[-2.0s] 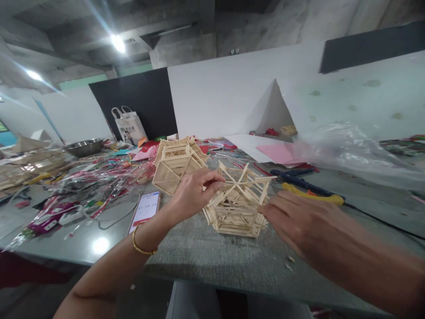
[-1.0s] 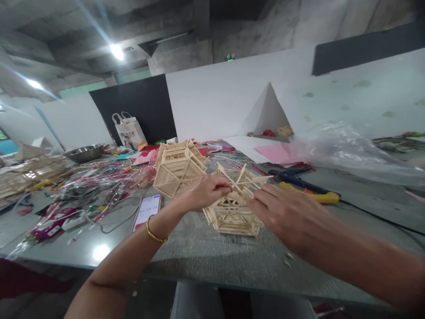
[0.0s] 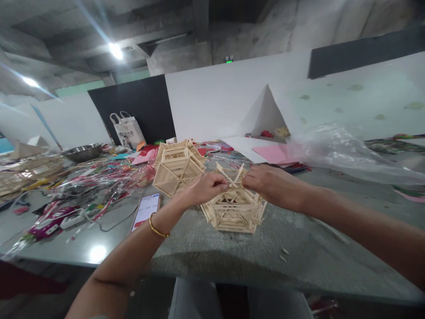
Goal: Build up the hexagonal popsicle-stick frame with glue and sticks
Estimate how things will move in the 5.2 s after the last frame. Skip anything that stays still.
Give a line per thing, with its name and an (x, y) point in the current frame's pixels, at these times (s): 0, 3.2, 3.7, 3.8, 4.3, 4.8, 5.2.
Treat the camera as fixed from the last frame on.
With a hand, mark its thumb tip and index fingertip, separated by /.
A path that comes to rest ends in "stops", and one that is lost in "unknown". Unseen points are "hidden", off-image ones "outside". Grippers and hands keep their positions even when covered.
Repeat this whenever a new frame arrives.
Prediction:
wooden stick pagoda model with pointed roof: (178, 167) (179, 155) (176, 145) (179, 150) (180, 162) (178, 162) (177, 159)
left hand: (227, 188)/(225, 193) (158, 167)/(162, 163) (161, 161)/(165, 153) (164, 164)/(167, 157) (163, 176)/(166, 170) (161, 172)/(163, 167) (159, 171)/(162, 164)
right hand: (254, 182)/(251, 192) (192, 145)/(189, 144) (192, 151)/(192, 150) (196, 154)/(191, 149) (202, 162)/(192, 159) (199, 154)/(198, 155) (196, 151)/(192, 153)

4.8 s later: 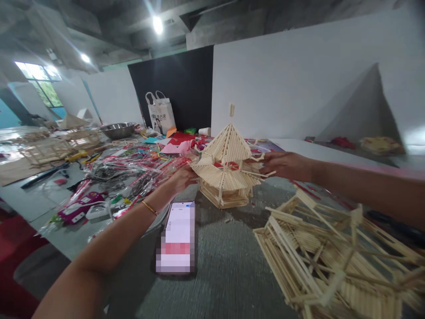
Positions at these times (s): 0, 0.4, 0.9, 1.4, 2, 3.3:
left hand: (199, 178)/(202, 170) (198, 175)/(202, 167) (198, 176)/(202, 170) (195, 179)/(201, 170) (193, 181)/(198, 171) (231, 250)/(230, 219)
right hand: (265, 167)/(260, 166) (261, 162)/(252, 162) (260, 163)/(260, 165) (261, 162)/(254, 166) (260, 162)/(254, 163) unknown

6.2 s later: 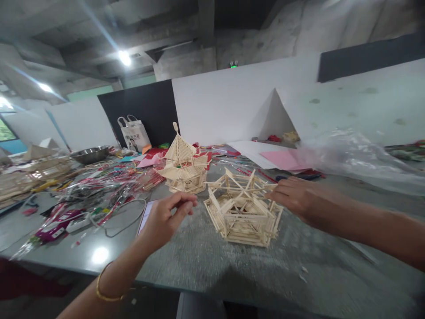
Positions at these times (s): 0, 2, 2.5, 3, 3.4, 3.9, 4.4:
left hand: (191, 204)/(196, 202) (229, 193)/(237, 195) (230, 193)/(236, 195) (229, 194)/(235, 195) (233, 198)/(236, 198) stops

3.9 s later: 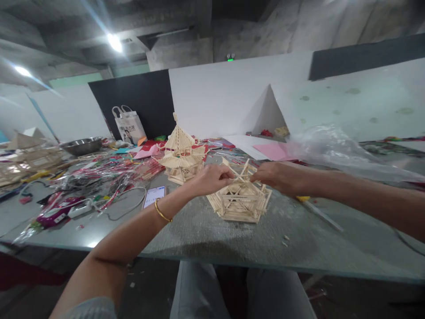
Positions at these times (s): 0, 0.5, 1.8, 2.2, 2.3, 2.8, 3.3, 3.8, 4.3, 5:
thin wooden stick: (245, 179) (246, 178) (262, 175) (258, 177) (257, 177) (250, 179) (248, 178) (248, 178) (251, 177) (261, 174)
right hand: (260, 179)/(252, 185) (262, 180)/(252, 186) (284, 179)/(270, 180) (281, 178)/(267, 181) (279, 178)/(268, 181) (270, 180)/(260, 186) (270, 177)/(252, 186) (271, 178)/(252, 186) (272, 177)/(252, 185) (279, 172)/(264, 174)

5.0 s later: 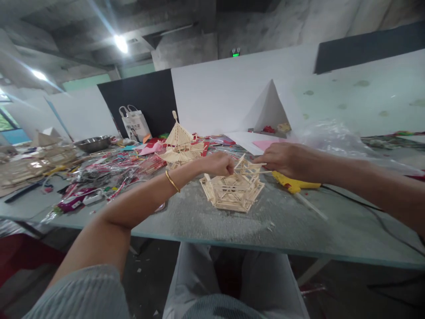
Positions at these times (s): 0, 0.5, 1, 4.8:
dark blue cutting pliers: hidden (288, 171) (288, 171) (320, 205)

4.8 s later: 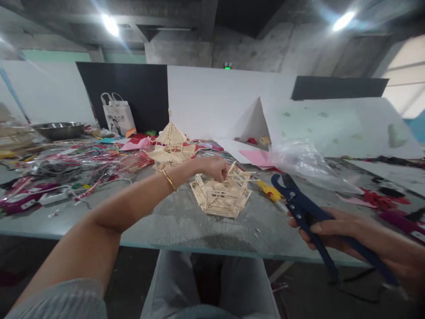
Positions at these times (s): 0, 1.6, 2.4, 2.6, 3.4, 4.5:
thin wooden stick: (242, 174) (247, 181) (246, 174) (242, 164) (286, 139) (284, 135)
dark blue cutting pliers: (309, 215) (306, 233) (311, 237) (310, 230) (305, 194) (297, 176)
left hand: (219, 181)/(222, 183) (225, 181)/(225, 184) (226, 176)/(225, 178) (229, 169)/(228, 170) (262, 154)/(260, 154) (259, 149)/(258, 145)
right hand: (312, 229)/(300, 220) (307, 242)/(298, 252) (316, 248)/(305, 261) (315, 240)/(302, 252) (293, 200)/(293, 203) (283, 181)/(292, 191)

